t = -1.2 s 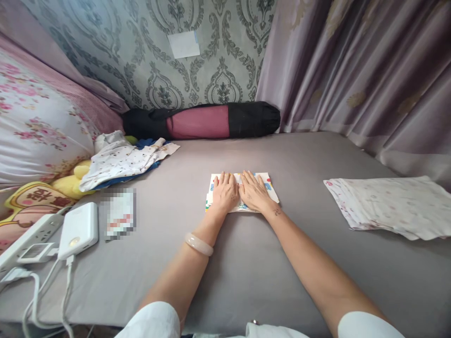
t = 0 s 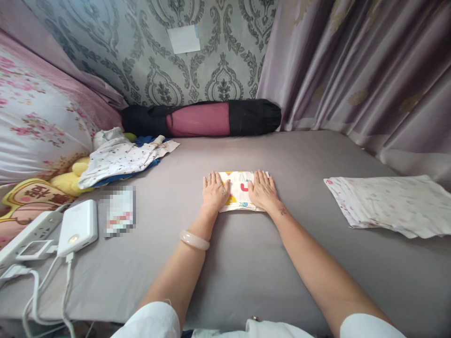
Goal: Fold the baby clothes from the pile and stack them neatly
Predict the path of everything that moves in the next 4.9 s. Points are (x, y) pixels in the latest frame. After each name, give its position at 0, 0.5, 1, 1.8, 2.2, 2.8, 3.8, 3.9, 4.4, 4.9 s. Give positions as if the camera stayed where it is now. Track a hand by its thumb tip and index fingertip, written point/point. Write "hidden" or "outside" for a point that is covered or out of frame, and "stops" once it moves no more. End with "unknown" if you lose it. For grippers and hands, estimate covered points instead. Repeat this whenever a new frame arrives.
white baby garment with colorful letter print: (239, 191) (241, 191) (241, 191) (245, 191) (243, 191) (243, 191) (237, 191) (238, 190) (313, 188) (417, 198)
left hand: (228, 181)/(218, 174) (224, 181)/(219, 174) (238, 184)/(230, 174) (213, 176)/(216, 172) (203, 180)/(205, 173) (215, 182)/(209, 186) (219, 180)/(214, 180) (220, 178)/(215, 178) (286, 173)/(277, 176) (373, 187)/(370, 193)
right hand: (251, 183)/(256, 173) (258, 181)/(263, 173) (250, 182)/(258, 173) (239, 189)/(245, 177) (228, 190)/(233, 177) (270, 179)/(266, 182) (266, 185)/(263, 185) (268, 188)/(267, 188) (355, 191)/(362, 192) outside

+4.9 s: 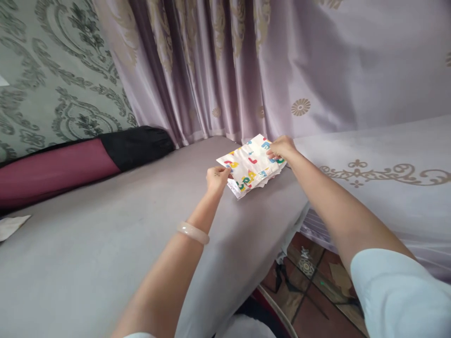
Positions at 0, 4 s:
left hand: (229, 169)/(232, 173) outside

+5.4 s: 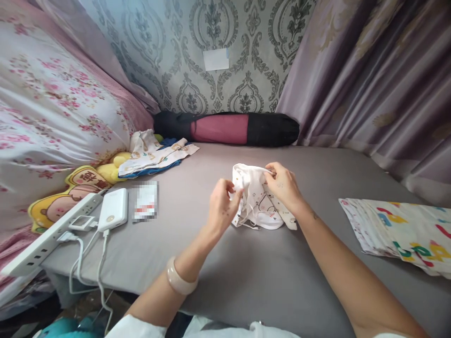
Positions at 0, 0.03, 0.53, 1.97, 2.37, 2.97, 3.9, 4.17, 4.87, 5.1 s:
white tie-front baby top with cow print: (259, 198) (259, 198) (259, 199) (257, 172) (266, 164) (277, 202) (249, 205) (249, 197) (248, 191) (248, 191)
left hand: (240, 189)/(233, 188) (242, 194)/(235, 193) (226, 195)/(228, 192) unknown
right hand: (268, 173)/(264, 168) (267, 173)/(264, 168) (278, 173)/(271, 173) (320, 134)/(312, 141) (318, 135)/(313, 137) (339, 151)/(333, 152) (272, 175)/(272, 178) (271, 170)/(270, 173) (293, 203)/(292, 197) (296, 199)/(294, 199)

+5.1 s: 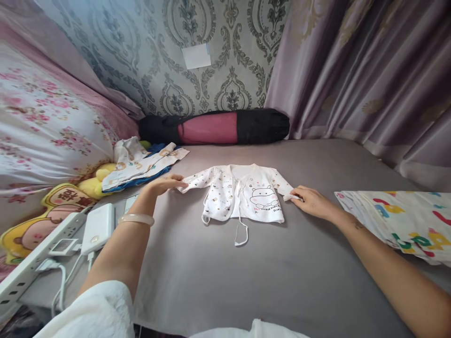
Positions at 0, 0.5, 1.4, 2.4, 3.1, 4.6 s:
white tie-front baby top with cow print: (242, 193) (242, 193) (241, 194) (242, 192) (243, 193) (244, 204)
left hand: (189, 185)/(185, 185) (204, 187)/(201, 181) (212, 186)/(213, 187) (226, 212)/(227, 213) (214, 210)/(210, 215) (188, 180)/(185, 177)
right hand: (291, 197)/(289, 197) (311, 184)/(309, 178) (250, 197)/(250, 198) (252, 209)/(255, 215) (272, 210)/(275, 217) (298, 181)/(301, 174)

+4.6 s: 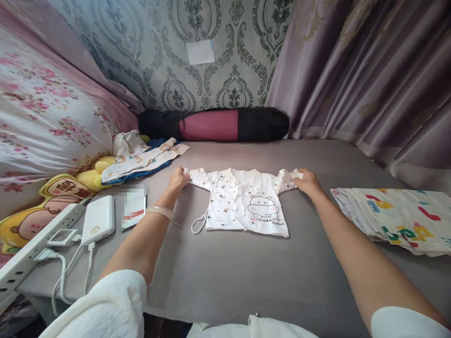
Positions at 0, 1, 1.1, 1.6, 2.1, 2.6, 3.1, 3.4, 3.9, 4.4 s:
left hand: (189, 175)/(186, 172) (238, 195)/(239, 185) (237, 191)/(238, 183) (233, 176)/(234, 172) (253, 172)/(253, 172) (253, 172)/(254, 169) (271, 187)/(270, 180) (277, 189)/(271, 178) (278, 190)/(272, 178) (231, 183)/(228, 173)
right hand: (296, 179)/(299, 173) (245, 182)/(242, 180) (243, 187)/(241, 180) (238, 214)/(236, 200) (246, 214)/(245, 199) (260, 203)/(254, 194) (305, 185)/(306, 182) (316, 178)/(316, 178) (294, 164)/(293, 164) (252, 172)/(250, 172)

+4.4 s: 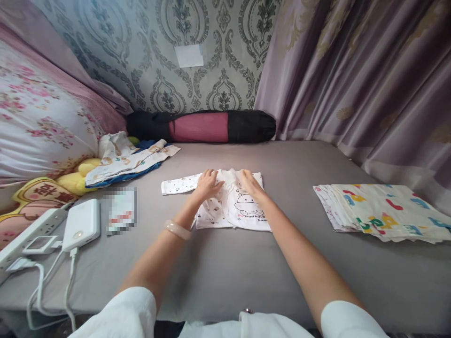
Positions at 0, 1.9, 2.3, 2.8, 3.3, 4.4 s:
white tie-front baby top with cow print: (231, 199) (237, 200) (233, 199) (234, 199) (234, 199) (234, 186)
left hand: (221, 182)/(219, 173) (219, 160)/(220, 163) (220, 183)/(220, 175) (220, 187)/(217, 177) (205, 196)/(198, 189) (203, 178)/(200, 182)
right hand: (241, 171)/(239, 171) (253, 178)/(258, 173) (224, 187)/(223, 177) (242, 183)/(245, 174) (264, 190)/(266, 184) (269, 186)/(263, 179)

